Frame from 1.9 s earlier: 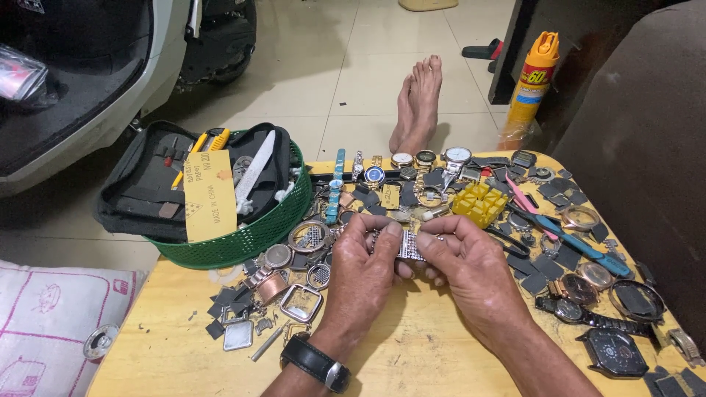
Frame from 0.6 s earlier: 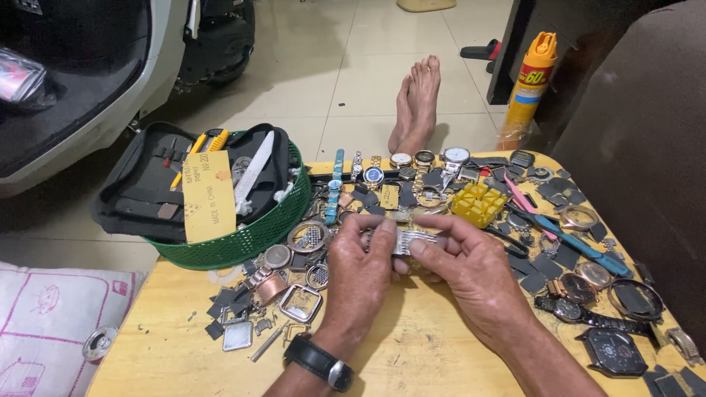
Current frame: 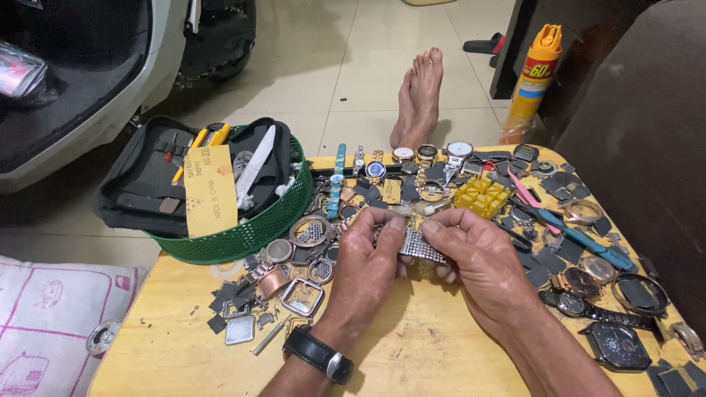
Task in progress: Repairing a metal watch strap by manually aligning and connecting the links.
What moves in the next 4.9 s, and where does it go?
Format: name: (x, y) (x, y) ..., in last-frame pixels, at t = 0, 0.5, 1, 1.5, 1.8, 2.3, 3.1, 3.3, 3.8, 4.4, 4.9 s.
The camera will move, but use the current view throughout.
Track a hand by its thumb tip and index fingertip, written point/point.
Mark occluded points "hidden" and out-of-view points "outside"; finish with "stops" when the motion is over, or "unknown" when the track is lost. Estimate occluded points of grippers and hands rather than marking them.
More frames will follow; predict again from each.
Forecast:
right hand: (431, 230)/(427, 227) (427, 237)/(425, 229) (434, 232)/(430, 222) (419, 244)/(423, 218) (425, 238)/(424, 225) (427, 237)/(429, 225) (433, 231)/(430, 223) (428, 241)/(428, 220) (431, 231)/(430, 227) (422, 247)/(421, 220) (431, 234)/(428, 227)

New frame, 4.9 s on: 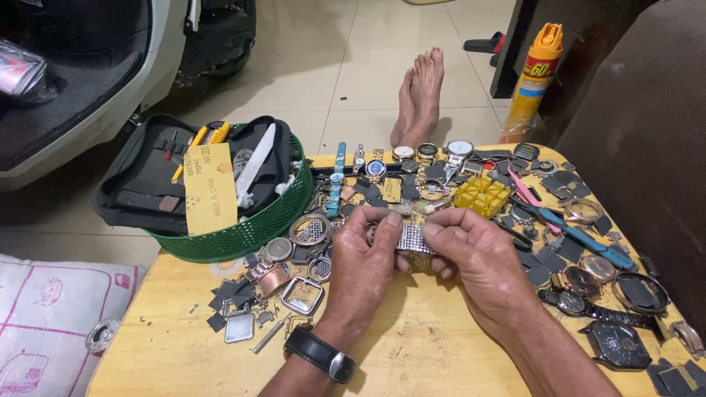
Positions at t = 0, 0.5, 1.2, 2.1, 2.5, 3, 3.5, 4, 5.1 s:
silver metal link watch strap: (411, 238) (419, 250) (416, 246) (413, 234) (418, 236) (414, 242) (416, 237) (417, 251) (415, 239)
left hand: (399, 222)/(399, 218) (408, 230)/(412, 227) (403, 229)/(404, 225) (395, 221)/(395, 217) (401, 225)/(400, 222) (397, 224)/(400, 224) (399, 222)/(401, 223) (406, 223)/(410, 225) (404, 220)/(400, 225)
right hand: (431, 233)/(429, 226) (430, 231)/(428, 226) (430, 237)/(430, 222) (420, 247)/(422, 219) (416, 252)/(420, 219) (430, 231)/(428, 226) (415, 253)/(414, 227) (423, 237)/(420, 229) (430, 230)/(432, 219)

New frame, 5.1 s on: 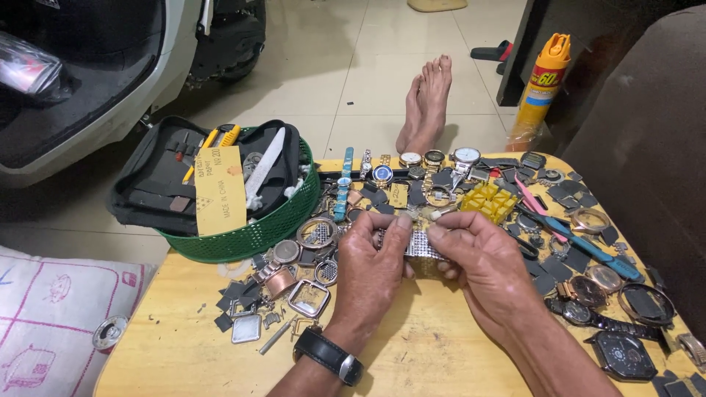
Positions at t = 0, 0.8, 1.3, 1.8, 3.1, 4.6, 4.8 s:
right hand: (436, 236)/(438, 224) (440, 226)/(446, 213) (434, 239)/(441, 216) (437, 234)/(442, 217) (421, 254)/(420, 235) (434, 243)/(424, 229) (440, 239)/(431, 221)

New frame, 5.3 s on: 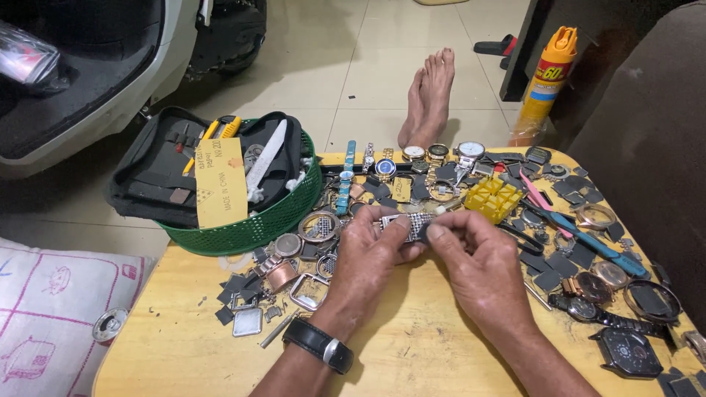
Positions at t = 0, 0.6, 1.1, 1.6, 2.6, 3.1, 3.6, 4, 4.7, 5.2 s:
small dark sandpaper piece: (426, 233) (419, 234) (418, 240) (422, 242) (415, 246) (418, 240) (415, 241) (423, 232) (416, 236) (412, 237)
left hand: (406, 224)/(402, 211) (409, 229)/(410, 212) (409, 228)/(365, 200) (409, 229)/(364, 198) (408, 229)/(369, 201) (410, 229)/(378, 200) (409, 226)/(378, 198) (407, 226)/(401, 215) (406, 220)/(407, 224) (402, 216)/(404, 229)
right hand: (432, 239)/(432, 231) (430, 241)/(426, 233) (427, 247)/(432, 224) (430, 249)/(431, 241) (422, 253)/(423, 244) (426, 245)/(428, 238) (421, 248)/(421, 238) (428, 239)/(431, 229) (423, 244)/(423, 237) (419, 239)/(422, 241)

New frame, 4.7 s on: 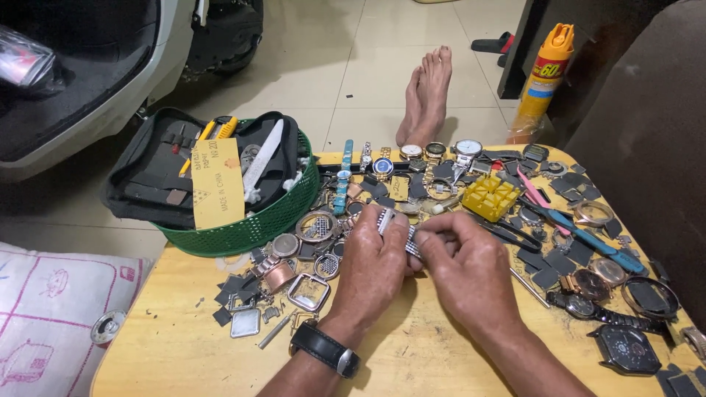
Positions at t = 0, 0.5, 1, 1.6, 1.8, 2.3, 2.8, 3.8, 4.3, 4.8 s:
silver metal link watch strap: (404, 233) (401, 234) (388, 222) (395, 218) (407, 228) (409, 234) (406, 233) (408, 229) (408, 232) (408, 236)
left hand: (404, 221)/(405, 224) (400, 216)/(403, 229) (403, 216)/(402, 216) (412, 219)/(411, 225) (404, 217)/(398, 208) (403, 219)/(401, 214) stops

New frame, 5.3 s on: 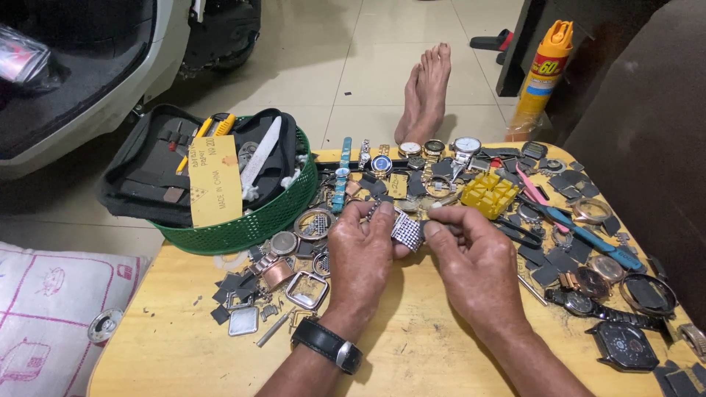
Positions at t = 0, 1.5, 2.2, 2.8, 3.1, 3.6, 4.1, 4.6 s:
small dark sandpaper piece: (424, 230) (419, 232) (409, 239) (417, 236) (413, 237) (412, 233) (419, 229) (420, 230)
left hand: (391, 212)/(387, 206) (396, 213)/(389, 203) (393, 210)/(382, 200) (404, 221)/(372, 200) (402, 218)/(368, 200) (404, 219)/(384, 205) (405, 222)/(409, 228) (395, 217)/(402, 214)
right hand: (431, 238)/(432, 219) (425, 237)/(428, 232) (414, 244)/(417, 246) (421, 242)/(427, 226) (422, 243)/(422, 234) (419, 237)/(421, 231) (426, 233)/(427, 225) (425, 235)/(428, 228)

